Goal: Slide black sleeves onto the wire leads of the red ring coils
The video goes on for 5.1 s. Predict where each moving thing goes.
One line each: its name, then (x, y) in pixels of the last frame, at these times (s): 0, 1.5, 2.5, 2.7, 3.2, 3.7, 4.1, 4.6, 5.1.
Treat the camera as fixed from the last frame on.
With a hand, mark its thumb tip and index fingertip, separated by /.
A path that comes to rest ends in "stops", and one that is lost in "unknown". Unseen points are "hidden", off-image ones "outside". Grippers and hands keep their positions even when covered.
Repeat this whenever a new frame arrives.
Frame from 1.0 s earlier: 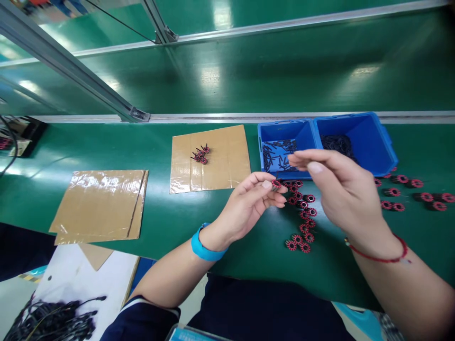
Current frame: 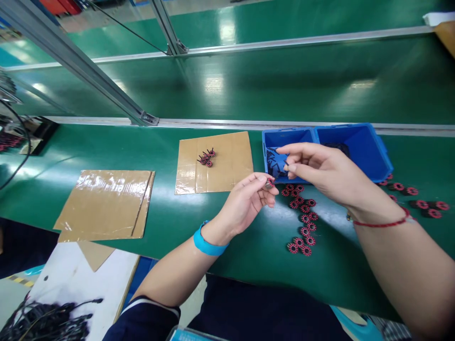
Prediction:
red ring coil with wire leads: (270, 183) (281, 194) (280, 195) (281, 195) (281, 194) (280, 193) (276, 184) (216, 181) (208, 163)
small bunch of black sleeves: (286, 166) (289, 186) (297, 181) (294, 184) (291, 185) hidden hidden hidden hidden
left hand: (267, 175)/(272, 181) (278, 183)/(279, 197) (279, 184)/(281, 196) (279, 184)/(279, 196) (279, 184)/(279, 197) (278, 183)/(282, 194) (276, 184)/(281, 176) (216, 183)/(217, 178) (209, 180)/(200, 170)
right hand: (284, 166)/(277, 156) (290, 184)/(289, 190) (302, 170)/(300, 174) (298, 176)/(297, 181) (295, 179)/(295, 183) (297, 179)/(288, 172) (327, 156)/(325, 148) (326, 156)/(326, 161) (332, 157)/(330, 151)

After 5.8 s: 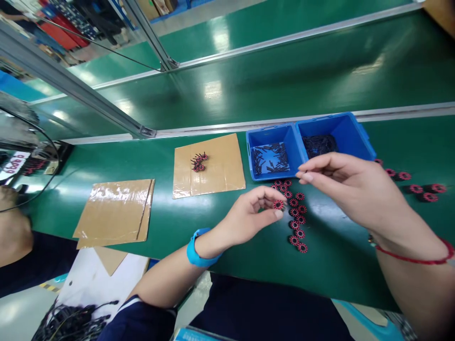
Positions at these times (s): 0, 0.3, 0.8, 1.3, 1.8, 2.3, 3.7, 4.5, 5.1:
red ring coil with wire leads: (279, 206) (273, 194) (269, 199) (271, 198) stops
left hand: (285, 212)/(285, 202) (278, 197)/(278, 192) (280, 208)/(273, 199) (281, 206)/(270, 198) (281, 207)/(277, 197) (280, 207)/(276, 197) (276, 201)/(275, 193) (280, 206)/(271, 193) (273, 196)/(280, 194)
right hand: (299, 173)/(297, 170) (293, 184)/(294, 185) (277, 195)/(275, 197) (282, 191)/(282, 198) (289, 187)/(287, 187) (285, 189)/(283, 190) (279, 198)/(269, 195) (278, 192)/(278, 196) (296, 184)/(294, 187)

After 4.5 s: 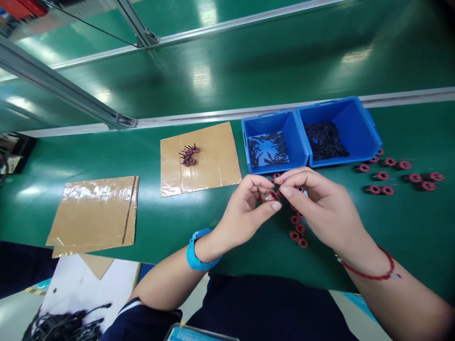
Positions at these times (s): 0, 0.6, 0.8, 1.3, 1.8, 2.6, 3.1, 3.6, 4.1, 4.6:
red ring coil with wire leads: (274, 196) (275, 193) (278, 195) (279, 200) (282, 204) (267, 186) (235, 164) (253, 180) (270, 194) (268, 191)
small bunch of black sleeves: hidden hidden hidden hidden hidden hidden hidden (278, 154) (291, 176) (290, 180)
left hand: (284, 204)/(273, 190) (277, 193)/(284, 190) (276, 194)/(288, 192) (278, 198)/(287, 198) (284, 201)/(288, 199) (264, 181)/(268, 183) (231, 159)/(233, 161) (252, 176)/(255, 175) (267, 189)/(274, 189) (264, 186)/(272, 187)
right hand: (282, 187)/(281, 193) (303, 179)/(300, 182) (288, 191)/(284, 188) (286, 194)/(281, 190) (306, 182)/(304, 186) (311, 158)/(306, 159) (270, 160)/(269, 165) (273, 157)/(270, 146) (296, 170)/(295, 168) (293, 175)/(291, 173)

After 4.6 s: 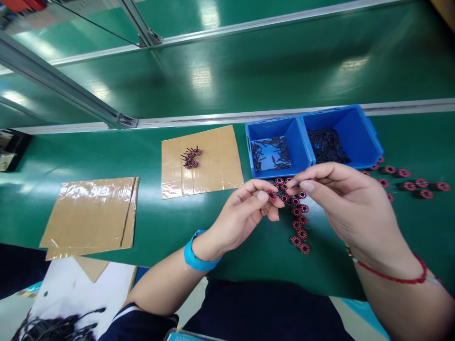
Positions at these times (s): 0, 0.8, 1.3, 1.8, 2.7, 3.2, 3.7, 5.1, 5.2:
red ring coil with wire leads: (272, 197) (277, 201) (276, 200) (272, 196) (266, 192) (262, 188) (217, 177) (209, 170) (209, 170)
left hand: (269, 192)/(276, 192) (275, 195)/(284, 198) (274, 194)/(280, 196) (273, 194)/(274, 191) (272, 194)/(269, 185) (264, 184)/(271, 177) (218, 179)/(219, 176) (297, 197)/(295, 186) (294, 200)/(293, 188)
right hand: (298, 182)/(296, 180) (297, 182)/(293, 177) (293, 182)/(286, 174) (308, 180)/(301, 175) (299, 187)/(292, 182) (321, 147)/(317, 136) (311, 145)/(308, 144) (298, 192)/(296, 202) (296, 193)/(290, 202)

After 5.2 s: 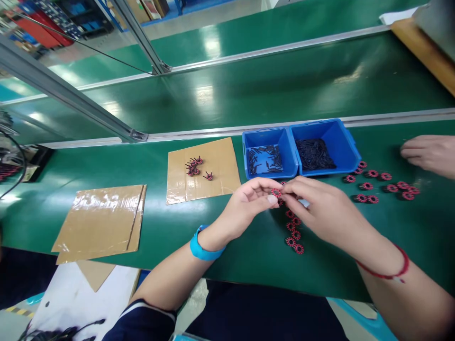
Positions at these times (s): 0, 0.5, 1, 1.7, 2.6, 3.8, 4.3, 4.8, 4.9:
red ring coil with wire leads: (277, 194) (275, 200) (277, 200) (277, 198) (276, 196) (277, 200) (277, 201) (277, 206) (277, 207)
left hand: (281, 199)/(281, 189) (281, 207)/(278, 198) (282, 208)/(280, 199) (277, 201)/(280, 194) (272, 194)/(277, 190) (282, 203)/(276, 198) (273, 195)/(282, 198) (275, 195)/(285, 207) (276, 195)/(285, 210)
right hand: (285, 195)/(282, 203) (293, 192)/(293, 191) (293, 192)/(292, 193) (286, 196)/(283, 190) (284, 194)/(277, 187) (284, 198)/(284, 200) (292, 191)/(288, 187) (295, 190)/(291, 189) (287, 199)/(280, 196)

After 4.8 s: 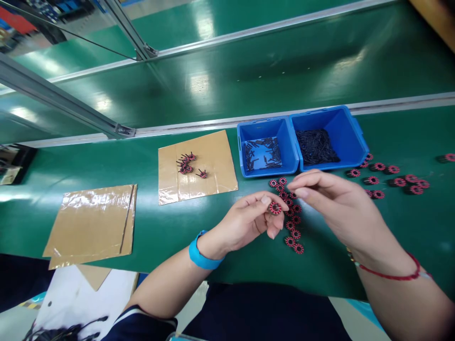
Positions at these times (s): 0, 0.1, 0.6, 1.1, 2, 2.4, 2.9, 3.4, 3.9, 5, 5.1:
red ring coil with wire leads: (275, 208) (275, 209) (273, 204) (276, 205) (268, 201) (267, 199) (267, 199) (271, 202) (274, 207) (266, 194) (266, 194)
small bunch of black sleeves: hidden hidden hidden hidden (287, 176) (291, 185) (293, 185) (295, 186) (289, 191) stops
left hand: (273, 196)/(285, 208) (274, 196)/(285, 211) (273, 192)/(278, 206) (274, 195)/(278, 204) (265, 191)/(272, 198) (263, 189)/(271, 196) (263, 188)/(270, 194) (266, 191)/(274, 198) (274, 196)/(277, 203) (264, 189)/(270, 187) (265, 190)/(270, 187)
right hand: (295, 189)/(291, 188) (286, 200)/(279, 196) (279, 159)/(277, 166) (273, 159)/(272, 167) (284, 176)/(286, 172) (295, 185)/(297, 180) (295, 186)/(297, 181) (297, 184)/(298, 183) (293, 186)/(290, 185) stops

